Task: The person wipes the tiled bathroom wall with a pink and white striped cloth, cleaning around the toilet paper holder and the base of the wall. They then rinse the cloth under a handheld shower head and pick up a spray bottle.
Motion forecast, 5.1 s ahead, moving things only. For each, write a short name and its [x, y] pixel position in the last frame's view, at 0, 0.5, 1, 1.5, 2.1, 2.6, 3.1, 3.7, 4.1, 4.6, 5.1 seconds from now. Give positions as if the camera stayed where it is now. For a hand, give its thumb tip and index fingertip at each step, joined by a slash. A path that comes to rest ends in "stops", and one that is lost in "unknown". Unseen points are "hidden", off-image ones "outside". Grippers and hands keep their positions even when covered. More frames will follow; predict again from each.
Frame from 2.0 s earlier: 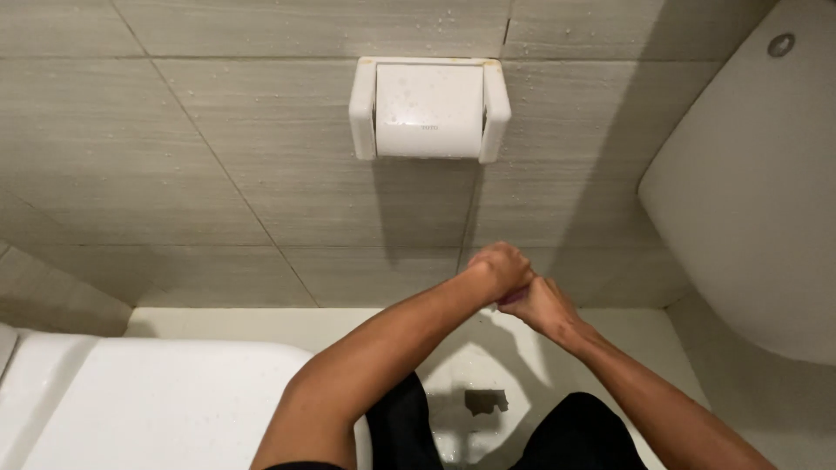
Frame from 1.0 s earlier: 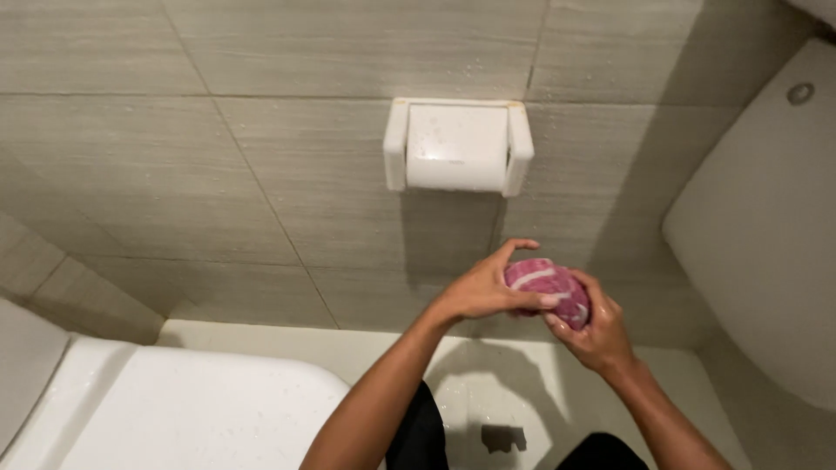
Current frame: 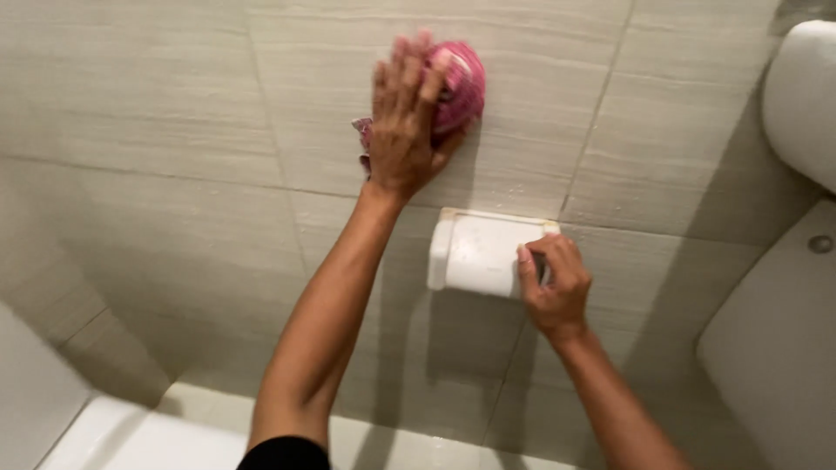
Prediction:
pink and white striped cloth: [438, 98] [475, 174] [528, 166] [586, 104] [532, 150] [357, 164] [314, 144] [406, 122] [532, 117] [667, 182] [708, 159]
left hand: [471, 111]/[431, 55] [495, 194]/[534, 183] [564, 176]/[592, 143] [597, 100]/[604, 58] [556, 162]/[594, 130] [373, 179]/[379, 153] [337, 135]/[283, 113] [440, 135]/[406, 77] [558, 136]/[601, 116] [689, 191]/[730, 158] [633, 204]/[660, 145]
right hand: [520, 250]/[528, 252] [547, 243]/[548, 245] [538, 246]/[541, 248] [544, 244]/[545, 245] [545, 244]/[549, 244] [535, 249]/[543, 255] [535, 242]/[543, 252] [536, 246]/[543, 247] [526, 246]/[531, 243] [630, 304]/[639, 275] [701, 148]/[703, 162]

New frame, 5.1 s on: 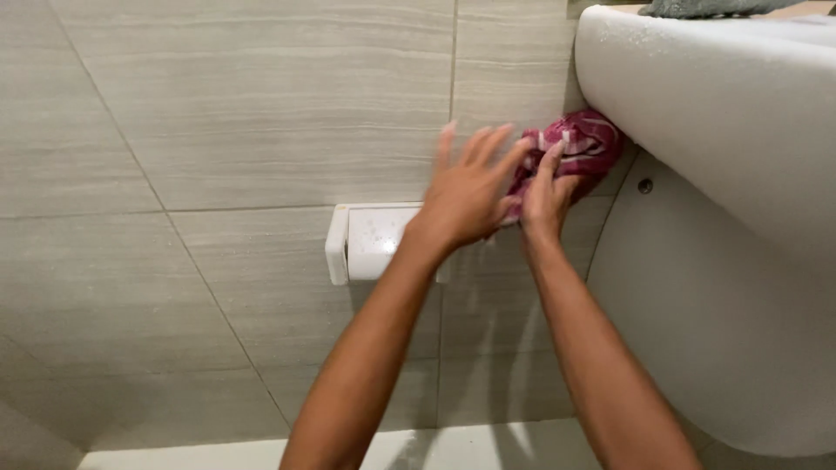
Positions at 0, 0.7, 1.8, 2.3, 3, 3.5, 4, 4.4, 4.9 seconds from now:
pink and white striped cloth: [570, 151] [476, 200] [606, 199] [517, 190] [531, 227] [587, 212] [477, 250] [484, 273] [504, 302]
left hand: [511, 198]/[524, 142] [399, 207]/[379, 205] [371, 208]/[371, 217] [371, 213]/[371, 219] [363, 220]/[362, 213] [364, 221]/[363, 215] [370, 222]/[369, 216] [377, 229]/[364, 211] [455, 296]/[446, 272]
right hand: [559, 143]/[569, 154] [468, 218]/[500, 178] [581, 204]/[643, 199] [498, 203]/[539, 175] [508, 231]/[542, 204] [561, 236]/[611, 221] [449, 267]/[499, 252] [484, 296]/[496, 255] [495, 320]/[517, 289]

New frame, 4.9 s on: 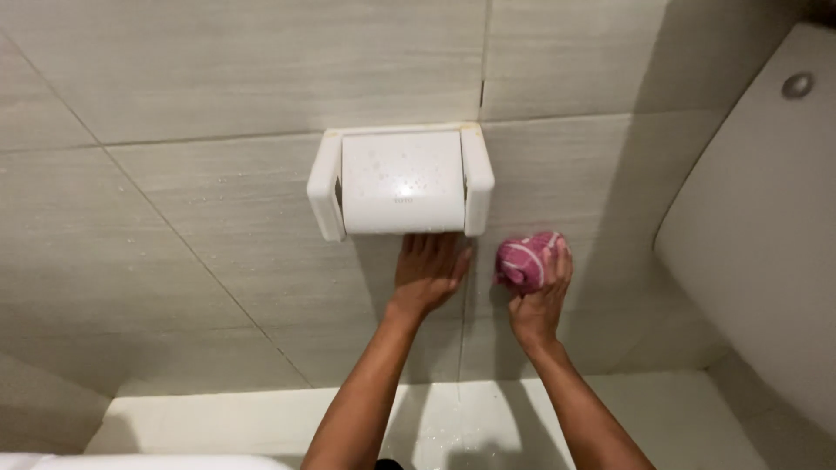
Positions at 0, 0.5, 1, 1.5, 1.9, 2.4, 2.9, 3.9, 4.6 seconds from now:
pink and white striped cloth: [526, 261] [513, 261] [509, 275] [500, 273] [580, 258] [621, 269] [638, 282] [550, 314] [541, 302]
left hand: [471, 255]/[461, 228] [476, 245]/[462, 223] [477, 302]/[475, 263] [482, 298]/[470, 255] [484, 294]/[437, 250] [480, 293]/[433, 247] [477, 293]/[433, 251] [477, 280]/[434, 237] [470, 273]/[439, 243]
right hand: [516, 280]/[543, 246] [492, 272]/[531, 251] [505, 300]/[525, 260] [498, 297]/[521, 258] [575, 267]/[618, 239] [609, 260]/[664, 271] [651, 272]/[668, 281] [541, 311]/[580, 291] [526, 313]/[556, 284]

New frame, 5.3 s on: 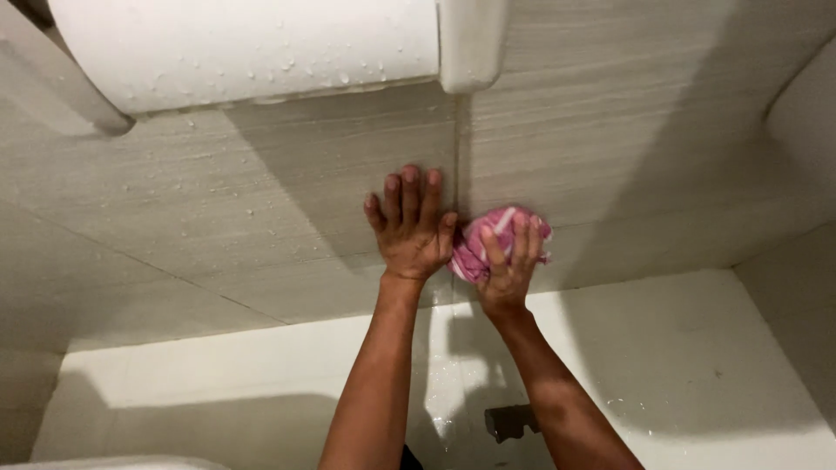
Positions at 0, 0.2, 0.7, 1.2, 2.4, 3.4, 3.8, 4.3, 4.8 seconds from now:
pink and white striped cloth: [496, 243] [500, 258] [487, 247] [574, 241] [545, 272] [500, 310] [506, 209] [597, 3] hidden
left hand: [452, 208]/[432, 171] [450, 206]/[432, 169] [447, 210]/[440, 175] [480, 200]/[439, 173] [482, 205]/[439, 177] [494, 225]/[467, 190] [452, 224]/[430, 196] [415, 199]/[393, 172] unknown
right hand: [477, 252]/[489, 227] [488, 271]/[510, 239] [491, 271]/[479, 239] [564, 236]/[604, 224] [539, 274]/[571, 262] [521, 289]/[515, 284] [515, 192]/[552, 181] outside unknown

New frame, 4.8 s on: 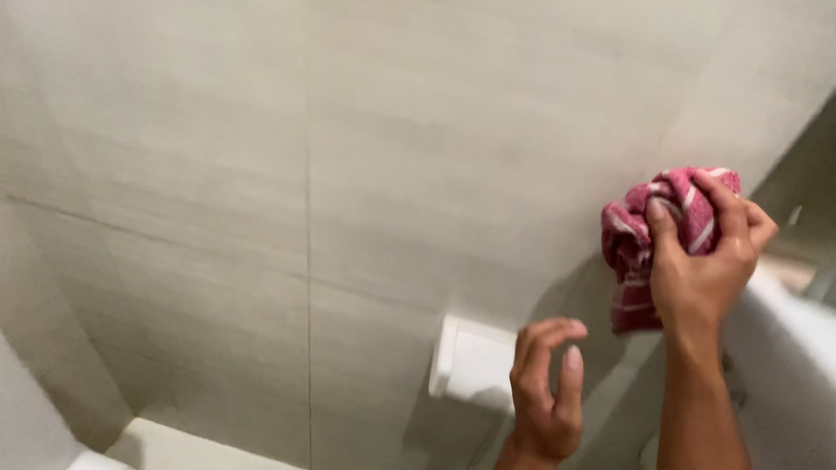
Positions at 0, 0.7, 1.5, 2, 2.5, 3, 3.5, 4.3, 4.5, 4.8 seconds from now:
pink and white striped cloth: [664, 235] outside outside outside outside [556, 121] [613, 105] [475, 147] [444, 214] [406, 235]
left hand: [573, 352]/[582, 340] outside unknown
right hand: [657, 213]/[693, 187] outside outside outside outside outside outside [720, 94]/outside [619, 235]/[688, 180] [594, 319]/[609, 281]

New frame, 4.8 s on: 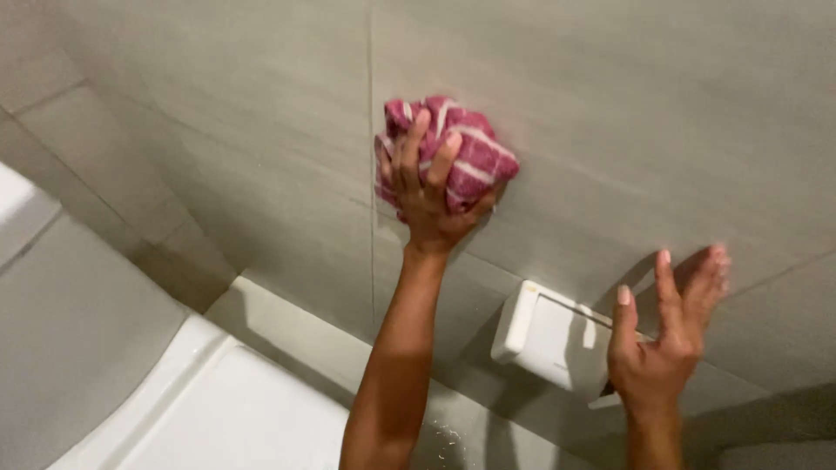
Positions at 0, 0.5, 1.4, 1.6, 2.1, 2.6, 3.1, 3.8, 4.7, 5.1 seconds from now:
pink and white striped cloth: [444, 157] [447, 259] [421, 259] [381, 248] [539, 286] [534, 351] [545, 387] [537, 287] [456, 316] [523, 340]
left hand: [505, 189]/[456, 141] [468, 277]/[454, 240] [462, 262]/[425, 235] [391, 236]/[356, 223] [580, 291]/[562, 247] [607, 375]/[603, 351] [575, 392]/[568, 353] [557, 304]/[589, 276] [516, 328]/[479, 302] [543, 354]/[533, 327]
right hand: [636, 293]/[672, 258] [587, 335]/[599, 305] [536, 380]/[567, 341] [601, 350]/[599, 333] [654, 364]/[669, 350] [638, 358]/[671, 349] [637, 373]/[655, 355] [626, 377]/[618, 354] [582, 351]/[598, 323] [567, 352]/[576, 334]

